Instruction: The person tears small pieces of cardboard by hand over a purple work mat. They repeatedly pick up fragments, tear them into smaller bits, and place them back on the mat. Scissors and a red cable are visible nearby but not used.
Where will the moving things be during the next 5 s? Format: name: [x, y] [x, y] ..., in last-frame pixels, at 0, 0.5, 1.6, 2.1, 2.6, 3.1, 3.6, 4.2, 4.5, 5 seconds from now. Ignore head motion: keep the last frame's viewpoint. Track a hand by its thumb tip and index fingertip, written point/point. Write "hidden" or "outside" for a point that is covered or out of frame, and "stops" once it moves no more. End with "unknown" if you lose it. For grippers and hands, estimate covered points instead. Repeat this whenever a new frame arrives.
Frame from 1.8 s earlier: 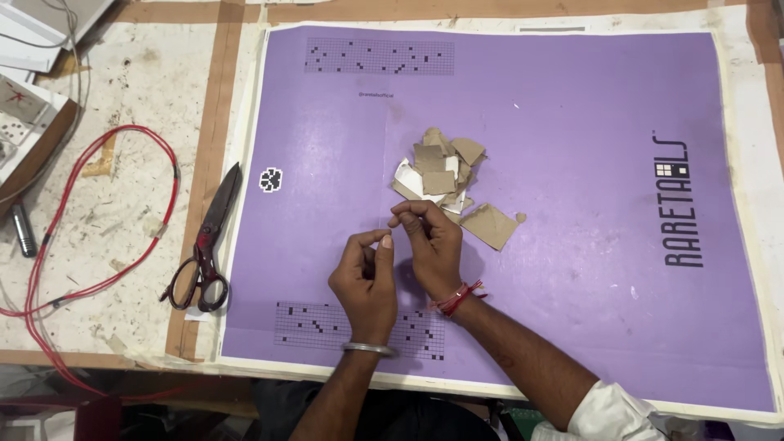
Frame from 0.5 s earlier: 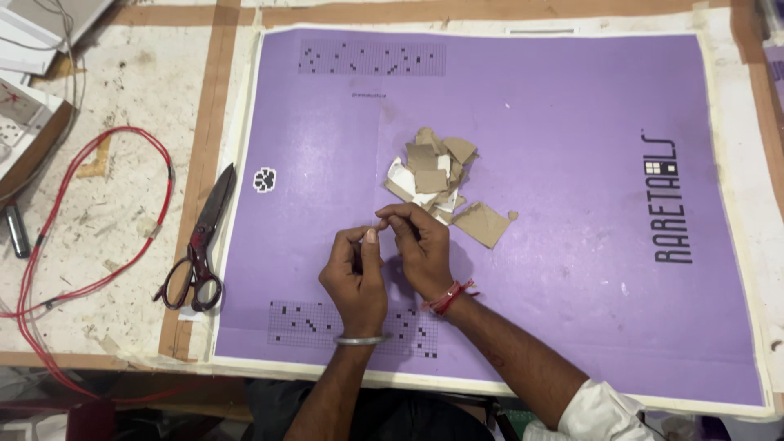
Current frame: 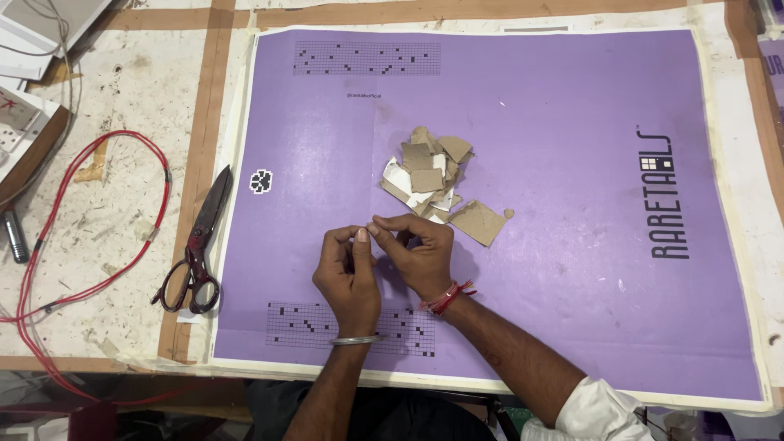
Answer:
left hand: [361, 231]/[366, 235] [354, 238]/[311, 200] [310, 244]/[325, 193] [300, 239]/[318, 195] [250, 244]/[325, 195] [274, 236]/[322, 196] [374, 232]/[365, 220] [345, 238]/[345, 234] [345, 241]/[350, 235] [364, 237]/[353, 218]
right hand: [375, 229]/[377, 220] [389, 216]/[382, 215] [390, 212]/[380, 197] [388, 214]/[379, 205] [385, 214]/[378, 206] [383, 217]/[377, 208] [373, 229]/[378, 202] [360, 243]/[356, 227] [363, 245]/[357, 232] [370, 236]/[371, 219]

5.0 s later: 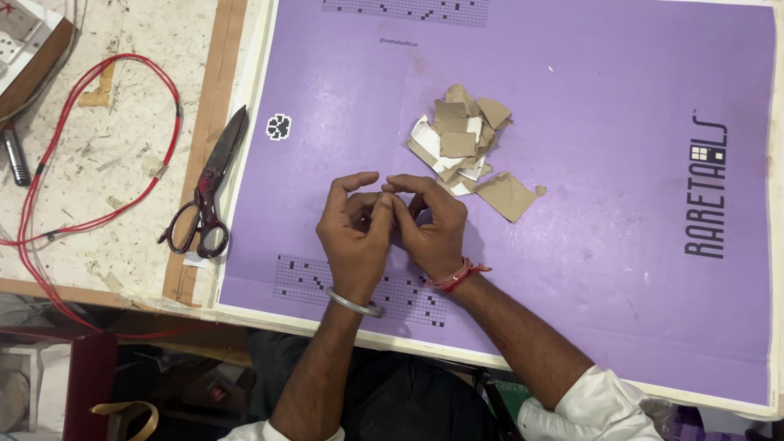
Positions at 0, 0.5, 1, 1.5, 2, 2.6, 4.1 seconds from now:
left hand: [384, 197]/[375, 176] [378, 198]/[371, 173] [361, 200]/[359, 177] [376, 202]/[365, 173] [361, 199]/[363, 176] [379, 203]/[366, 175] [353, 207]/[355, 181]
right hand: [390, 197]/[394, 179] [386, 202]/[396, 181] [377, 210]/[386, 196] [383, 203]/[390, 190] [382, 206]/[384, 195] [390, 207]/[387, 198] [381, 210]/[377, 204]

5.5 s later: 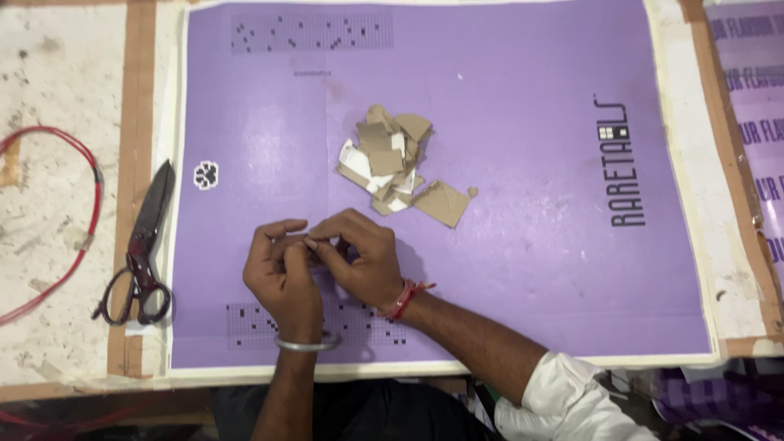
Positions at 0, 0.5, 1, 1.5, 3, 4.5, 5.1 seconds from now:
left hand: [295, 241]/[301, 225] [299, 239]/[302, 226] [302, 235]/[304, 223] [302, 235]/[304, 226] [300, 243]/[304, 230] [310, 234]/[307, 227] [303, 230]/[305, 221]

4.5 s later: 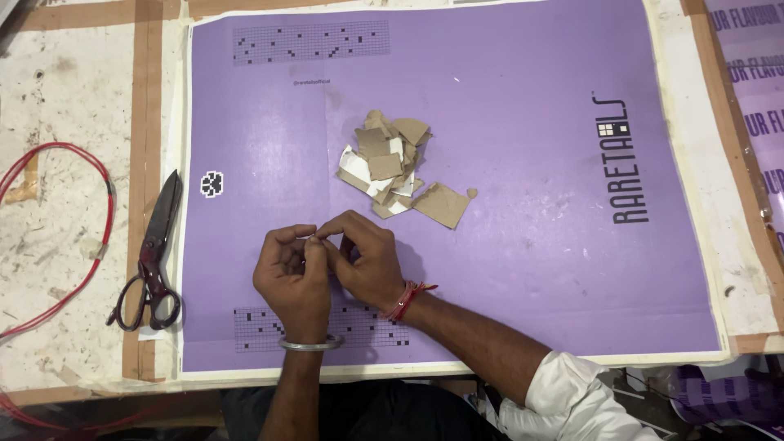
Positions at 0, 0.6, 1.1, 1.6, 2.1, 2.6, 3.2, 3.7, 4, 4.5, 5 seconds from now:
pile of torn cardboard pieces: [390, 164] [390, 164] [390, 164] [390, 164] [385, 157] [406, 239] [542, 410] hidden hidden hidden hidden
left hand: [313, 239]/[310, 232] [306, 234]/[307, 226] [307, 236]/[309, 229] [307, 234]/[308, 227] [301, 229]/[301, 220] [297, 222]/[298, 215] [302, 235]/[305, 227] [294, 237]/[295, 230] [314, 232]/[316, 225] [277, 231]/[277, 222] [305, 236]/[306, 227]
right hand: [320, 244]/[321, 236] [320, 243]/[315, 231] [330, 238]/[319, 233] [325, 236]/[316, 231] [348, 191]/[360, 160] [377, 279]/[365, 231] [515, 415]/[497, 395] [438, 282]/[432, 224] outside/[499, 434] [338, 258]/[311, 211] [422, 310]/[410, 300]

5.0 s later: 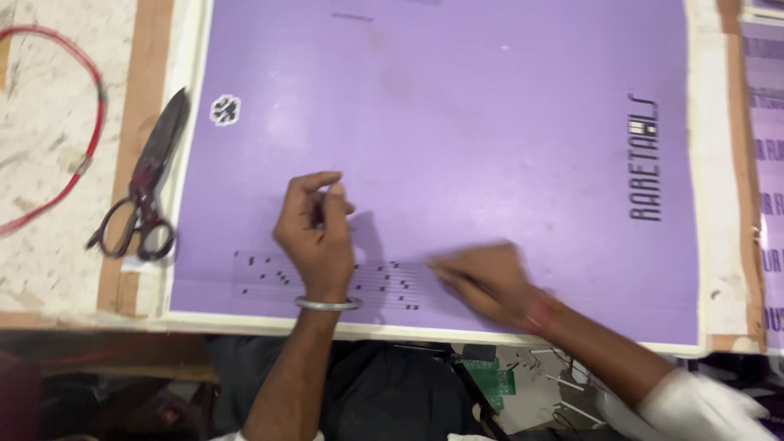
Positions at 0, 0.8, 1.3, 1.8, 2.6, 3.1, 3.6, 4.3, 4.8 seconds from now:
left hand: [334, 184]/[336, 174] [360, 180]/[362, 174] [382, 169]/[384, 165] [379, 165]/[382, 162] [392, 173]/[388, 161] [416, 179]/[407, 171] [405, 168]/[397, 158] [388, 169]/[401, 168] [381, 164]/[384, 168]
right hand: [440, 278]/[428, 267] [384, 206]/[385, 206] [409, 184]/[396, 184] [403, 207]/[402, 200] [405, 189]/[393, 180] [403, 196]/[401, 196] [402, 181]/[391, 179] [399, 196]/[396, 196] [396, 190]/[377, 179]

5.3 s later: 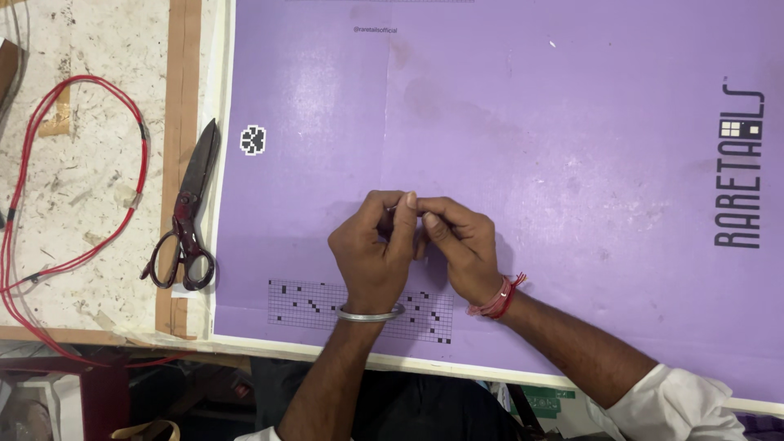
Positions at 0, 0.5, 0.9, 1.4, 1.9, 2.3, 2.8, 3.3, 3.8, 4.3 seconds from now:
left hand: [409, 195]/[410, 202] [395, 187]/[398, 211] [408, 192]/[407, 202] [455, 214]/[435, 183] [428, 197]/[432, 183] [422, 198]/[432, 185] [419, 201]/[435, 185] [401, 191]/[409, 167] [414, 195]/[419, 192] [394, 191]/[422, 199]
right hand: [427, 217]/[406, 204] [402, 228]/[392, 217] [411, 229]/[406, 223] [415, 211]/[410, 211] [421, 213]/[412, 207] [418, 219]/[415, 210] [415, 223]/[414, 212] [485, 208]/[433, 179] [460, 225]/[414, 199] [451, 226]/[412, 201]

